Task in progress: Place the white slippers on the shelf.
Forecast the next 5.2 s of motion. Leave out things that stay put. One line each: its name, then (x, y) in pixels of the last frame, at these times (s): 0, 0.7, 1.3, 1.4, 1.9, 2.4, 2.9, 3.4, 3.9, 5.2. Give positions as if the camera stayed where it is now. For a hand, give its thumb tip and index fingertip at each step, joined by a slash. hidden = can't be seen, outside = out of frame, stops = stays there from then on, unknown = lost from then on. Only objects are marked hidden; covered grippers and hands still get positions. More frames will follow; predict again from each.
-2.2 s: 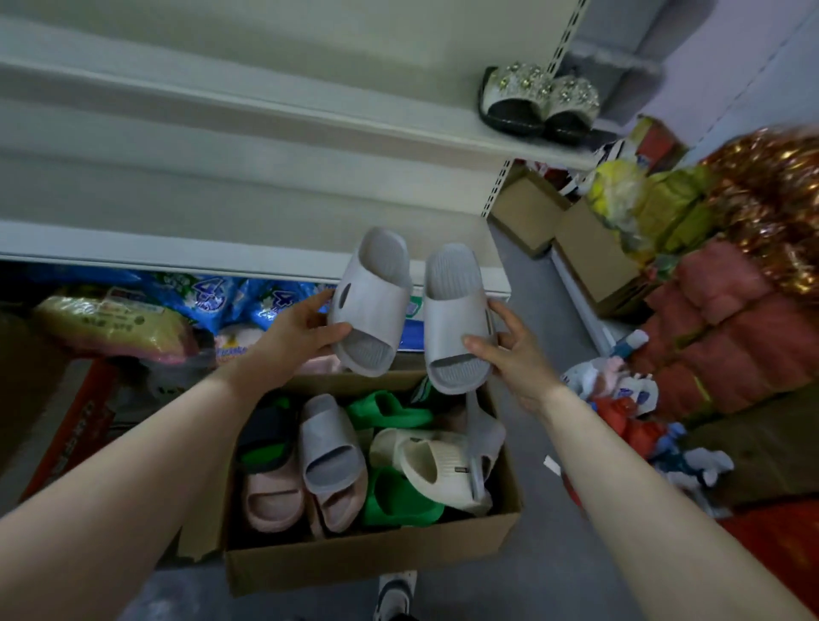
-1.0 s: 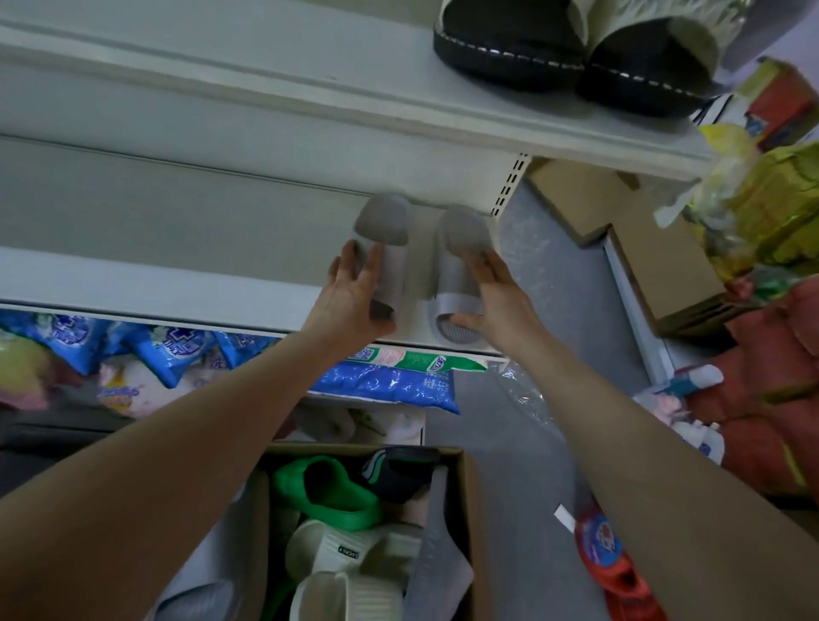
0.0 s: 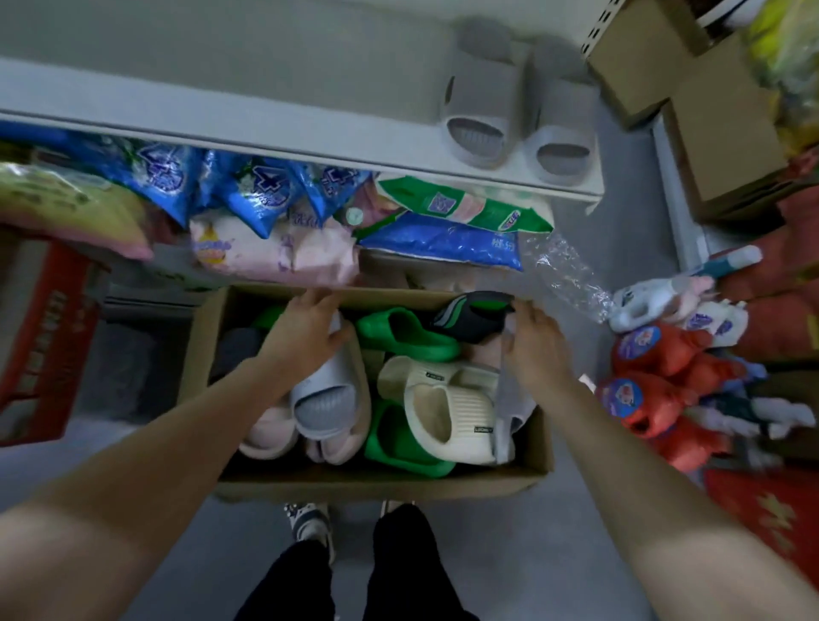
gray-white slipper with lettering: (325, 378) (314, 378) (324, 392) (327, 390) (335, 383) (319, 371) (225, 185) (223, 93) (234, 78) (266, 103)
gray-white slipper with lettering: (511, 391) (428, 379) (410, 392) (412, 392) (412, 394) (424, 358) (381, 195) (362, 130) (368, 130) (376, 104)
left hand: (343, 331)/(340, 295) (307, 377)/(321, 365) (293, 435)/(291, 409) (299, 450)/(289, 428) (324, 445)/(314, 439) (290, 443)/(273, 404) (191, 275)/(180, 230) (181, 146)/(188, 130) (254, 130)/(231, 36) (242, 336)/(245, 299)
right hand: (508, 331)/(517, 307) (408, 356)/(413, 334) (398, 393)/(417, 361) (393, 395)/(418, 358) (396, 406)/(409, 365) (419, 384)/(431, 333) (371, 210)/(389, 137) (345, 112)/(361, 54) (352, 153)/(347, 60) (389, 308)/(362, 267)

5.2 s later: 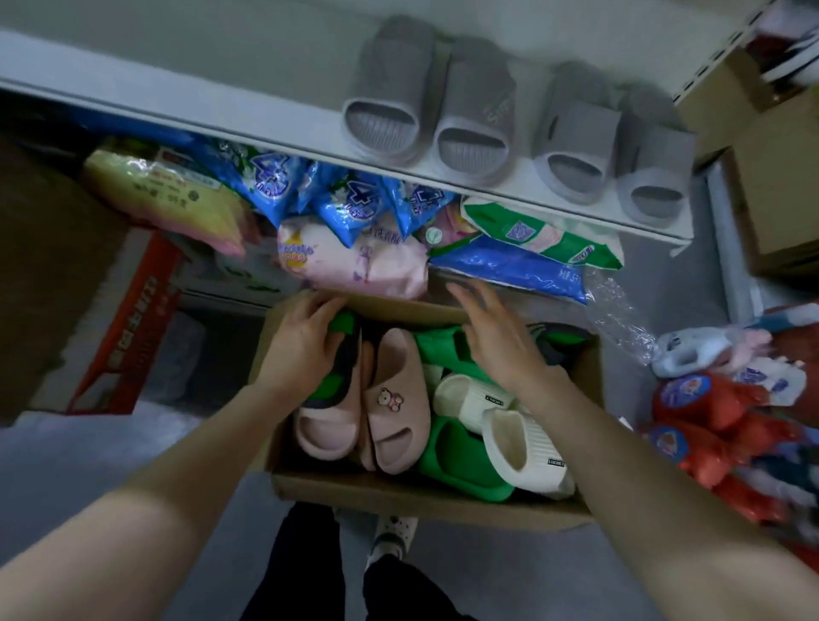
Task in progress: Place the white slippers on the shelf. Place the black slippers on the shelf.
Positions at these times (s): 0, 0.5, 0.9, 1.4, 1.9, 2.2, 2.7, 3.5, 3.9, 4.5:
black slipper with green insole: (335, 365) (336, 359) (338, 362) (376, 395) (389, 403) (389, 404) (399, 423) (279, 311) (161, 106) (180, 82)
black slipper with green insole: (559, 342) (559, 342) (520, 347) (516, 371) (462, 415) (452, 408) (451, 407) (402, 294) (278, 121) (275, 102)
left hand: (335, 339)/(342, 305) (331, 372)/(319, 338) (344, 375)/(329, 323) (380, 419)/(368, 364) (378, 456)/(360, 397) (374, 450)/(368, 401) (402, 443)/(390, 413) (271, 372)/(239, 290) (122, 145)/(97, 55) (163, 162)/(142, 23)
right hand: (472, 328)/(451, 287) (461, 362)/(462, 336) (539, 363)/(547, 327) (529, 362)/(548, 359) (488, 420)/(492, 392) (461, 414)/(469, 369) (452, 415)/(447, 364) (424, 311)/(426, 243) (273, 125)/(289, 62) (254, 135)/(252, 46)

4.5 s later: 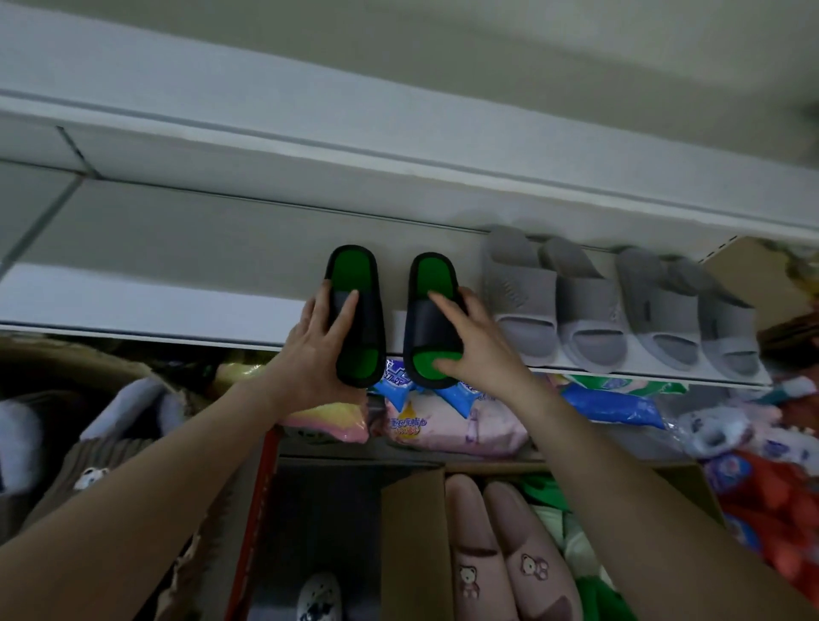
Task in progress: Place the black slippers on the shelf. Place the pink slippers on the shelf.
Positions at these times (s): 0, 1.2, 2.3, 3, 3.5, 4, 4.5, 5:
black slipper with green insole: (354, 315) (356, 274) stops
black slipper with green insole: (434, 320) (432, 287) stops
pink slipper with bear: (477, 557) (477, 557) (497, 582) outside outside outside (113, 517) (125, 286)
pink slipper with bear: (534, 557) (534, 557) (590, 588) outside outside outside (333, 505) (246, 290)
left hand: (368, 401)/(354, 289) (449, 427)/(454, 397) (526, 586)/(521, 562) outside/(514, 598) outside outside/(402, 612) (54, 600)/(48, 455) (72, 325)/(84, 262)
right hand: (435, 360)/(433, 290) (567, 412)/(552, 375) (582, 572)/(600, 570) outside/(624, 613) outside/(649, 620) outside/(644, 603) (389, 547)/(417, 451) (280, 321)/(300, 270)

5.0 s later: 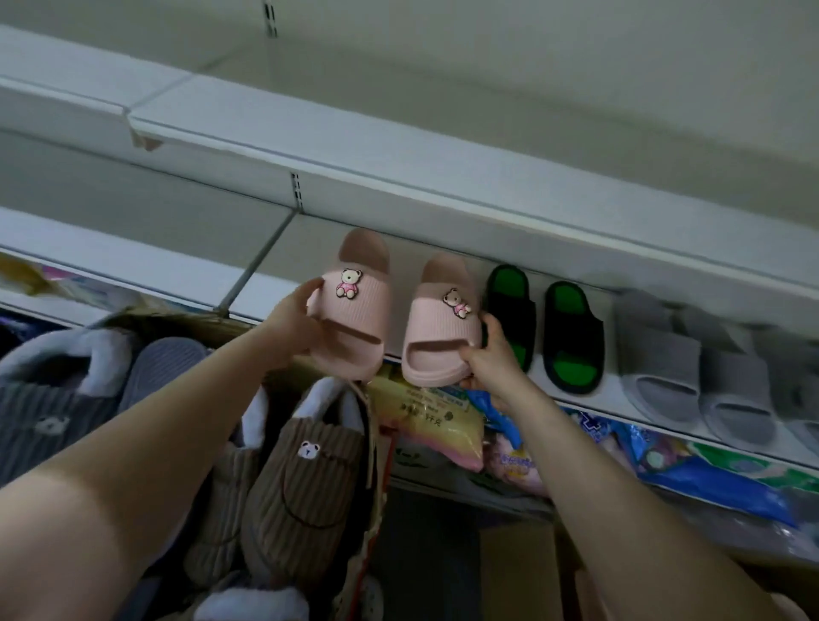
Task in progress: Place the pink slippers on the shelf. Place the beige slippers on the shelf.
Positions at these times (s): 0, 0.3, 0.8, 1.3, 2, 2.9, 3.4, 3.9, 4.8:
pink slipper with bear: (352, 303) (359, 292) (367, 283) (366, 281) stops
pink slipper with bear: (442, 320) (436, 304) (428, 292) stops
left hand: (312, 327)/(321, 281) (343, 303)/(333, 270) (367, 342)/(342, 257) (366, 326)/(364, 275) (603, 592)/(626, 545) outside outside/(725, 619) outside/(714, 602) outside
right hand: (459, 349)/(474, 308) (452, 333)/(462, 302) (410, 347)/(445, 284) (450, 329)/(461, 279) outside/(745, 594) outside outside outside outside

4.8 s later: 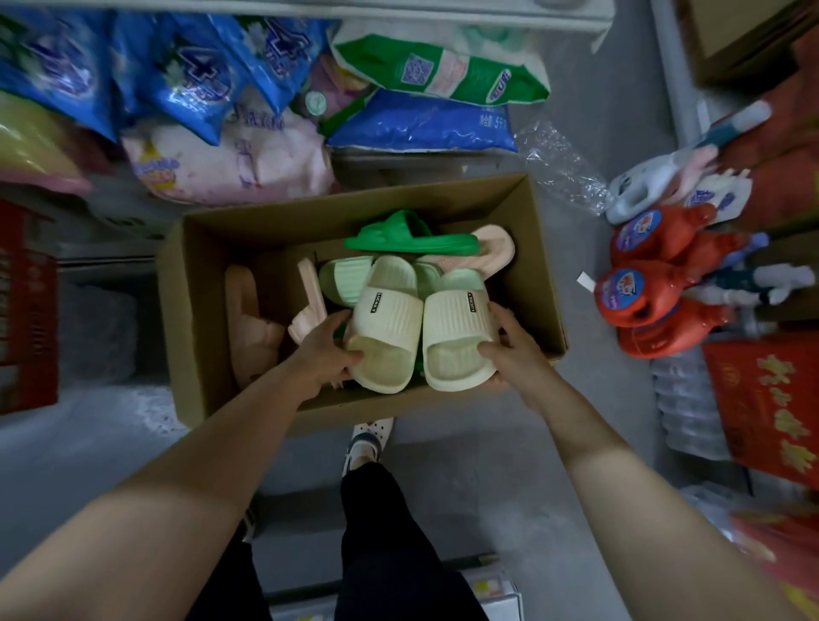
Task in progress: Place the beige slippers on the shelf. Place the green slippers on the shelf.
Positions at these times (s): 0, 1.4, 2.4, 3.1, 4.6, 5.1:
beige ribbed slipper: (385, 323) outside outside outside hidden hidden
beige ribbed slipper: (458, 330) outside outside outside hidden hidden

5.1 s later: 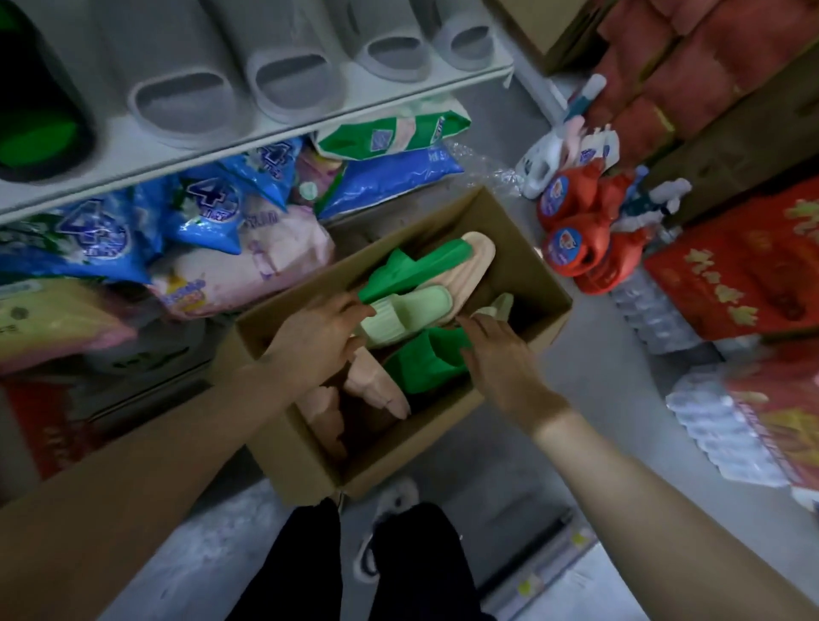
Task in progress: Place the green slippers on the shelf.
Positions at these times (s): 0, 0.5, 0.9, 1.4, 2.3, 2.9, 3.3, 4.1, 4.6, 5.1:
green ruffled slipper: (413, 269) (413, 269) (421, 278) (375, 379) (408, 404) (298, 386) outside hidden hidden outside
green ruffled slipper: (429, 360) (448, 349) (448, 322) (477, 328) (465, 352) (397, 340) outside hidden hidden hidden
left hand: (356, 343)/(370, 312) (390, 287)/(406, 254) (405, 275)/(411, 264) (410, 315)/(400, 330) (432, 418)/(385, 377) (319, 491)/(245, 419) unknown
right hand: (467, 361)/(463, 328) (432, 352)/(437, 341) (460, 342)/(449, 330) (471, 306)/(466, 312) (483, 366)/(460, 325) (446, 351)/(408, 288) outside unknown

